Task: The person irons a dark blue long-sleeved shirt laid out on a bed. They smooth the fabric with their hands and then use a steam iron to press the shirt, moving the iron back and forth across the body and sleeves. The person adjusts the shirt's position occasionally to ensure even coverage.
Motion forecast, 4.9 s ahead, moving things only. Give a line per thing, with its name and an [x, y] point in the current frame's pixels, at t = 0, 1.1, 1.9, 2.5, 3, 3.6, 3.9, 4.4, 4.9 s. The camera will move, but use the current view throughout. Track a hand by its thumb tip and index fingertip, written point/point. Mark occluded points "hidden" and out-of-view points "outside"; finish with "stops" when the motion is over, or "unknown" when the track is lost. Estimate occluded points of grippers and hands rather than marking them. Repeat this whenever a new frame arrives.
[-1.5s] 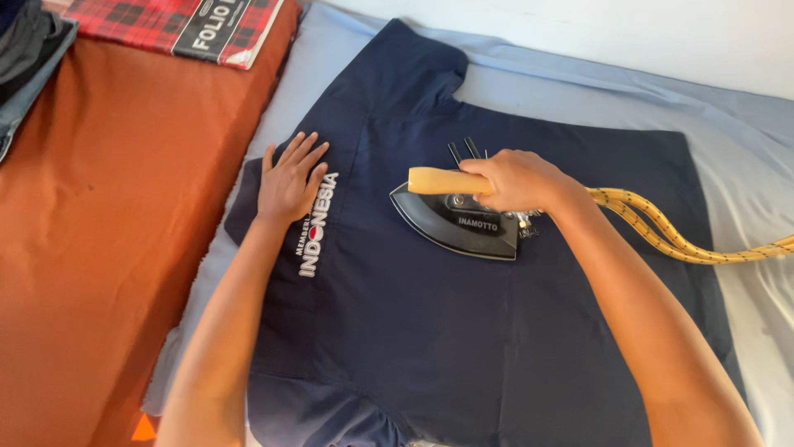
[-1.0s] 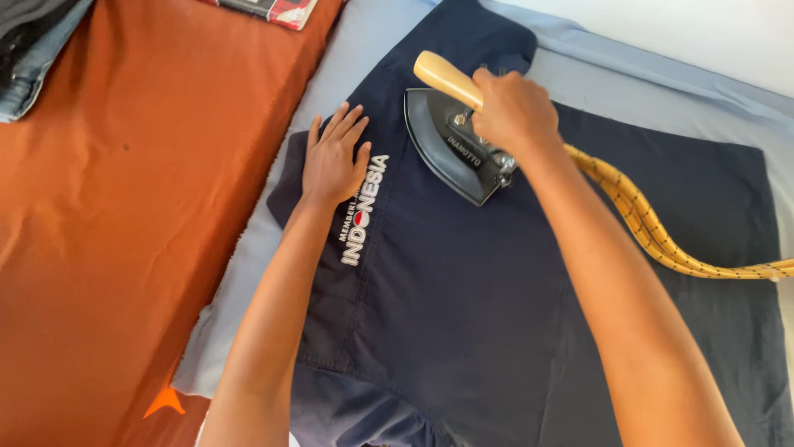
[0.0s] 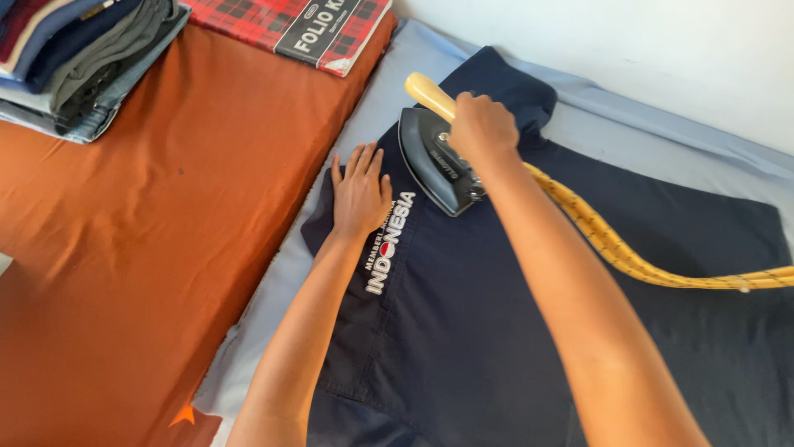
steam iron with wooden handle: [444, 149] [511, 258] [414, 338] outside [745, 395] outside [695, 337] [675, 330] [655, 238]
left hand: [385, 179]/[378, 152] [409, 199]/[416, 195] [383, 201]/[395, 183] [444, 291]/[424, 239] [504, 289]/[502, 236] [574, 312]/[571, 264] [573, 313]/[568, 264] [575, 314]/[567, 258] [574, 310]/[567, 255]
right hand: [457, 135]/[464, 117] [535, 244]/[542, 226] [436, 315]/[432, 303] outside/[541, 429] [773, 391]/outside [701, 446]/[730, 430] [708, 317]/[732, 265] [678, 313]/[677, 260] [670, 206]/[686, 163]

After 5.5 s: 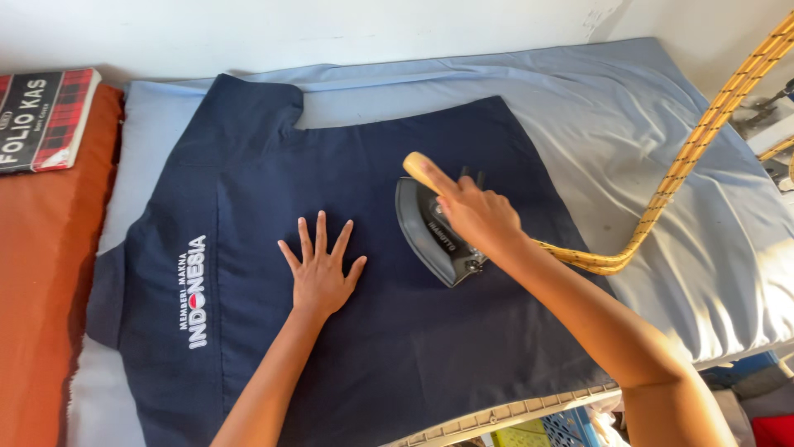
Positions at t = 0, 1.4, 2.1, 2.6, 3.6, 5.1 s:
steam iron with wooden handle: [444, 223] [511, 141] [471, 153] [452, 136] [569, 281] [482, 318]
left hand: [364, 258]/[348, 220] [428, 223]/[407, 190] [427, 224]/[407, 190] [427, 220]/[407, 190] [435, 233]/[411, 198] [317, 282]/[305, 248]
right hand: [443, 202]/[431, 157] [513, 119]/[506, 89] [471, 137]/[457, 107] [443, 109]/[435, 75] [575, 266]/[562, 222] [487, 306]/[480, 264]

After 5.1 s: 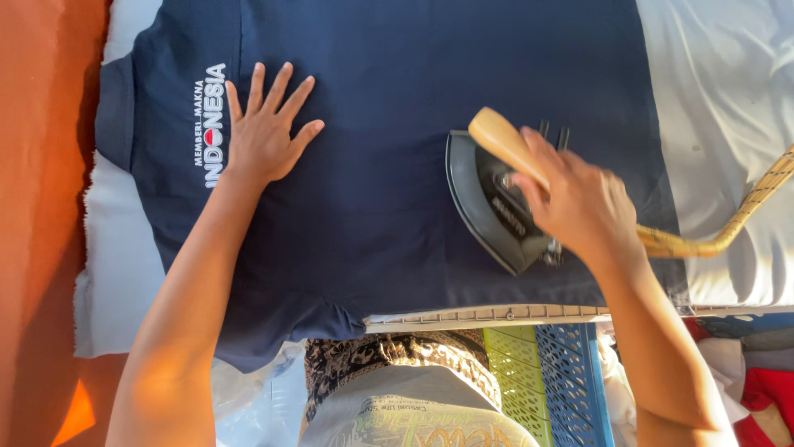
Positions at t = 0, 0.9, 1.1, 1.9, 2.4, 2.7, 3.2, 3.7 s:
steam iron with wooden handle: [506, 192] [411, 248] [399, 198] [320, 244] [278, 165] [275, 246] [329, 144] [332, 124]
left hand: [323, 123]/[310, 79] [249, 124]/[231, 86] [246, 122]/[228, 85] [216, 110]/[197, 79] [167, 98]/[161, 69] [161, 106]/[144, 71] [227, 122]/[205, 81] [227, 119]/[209, 81]
right hand: [515, 180]/[523, 127] [420, 253]/[405, 206] [402, 186]/[397, 136] [329, 242]/[308, 193] [270, 151]/[247, 95] [284, 265]/[247, 221] [334, 121]/[326, 70] [328, 111]/[314, 49]

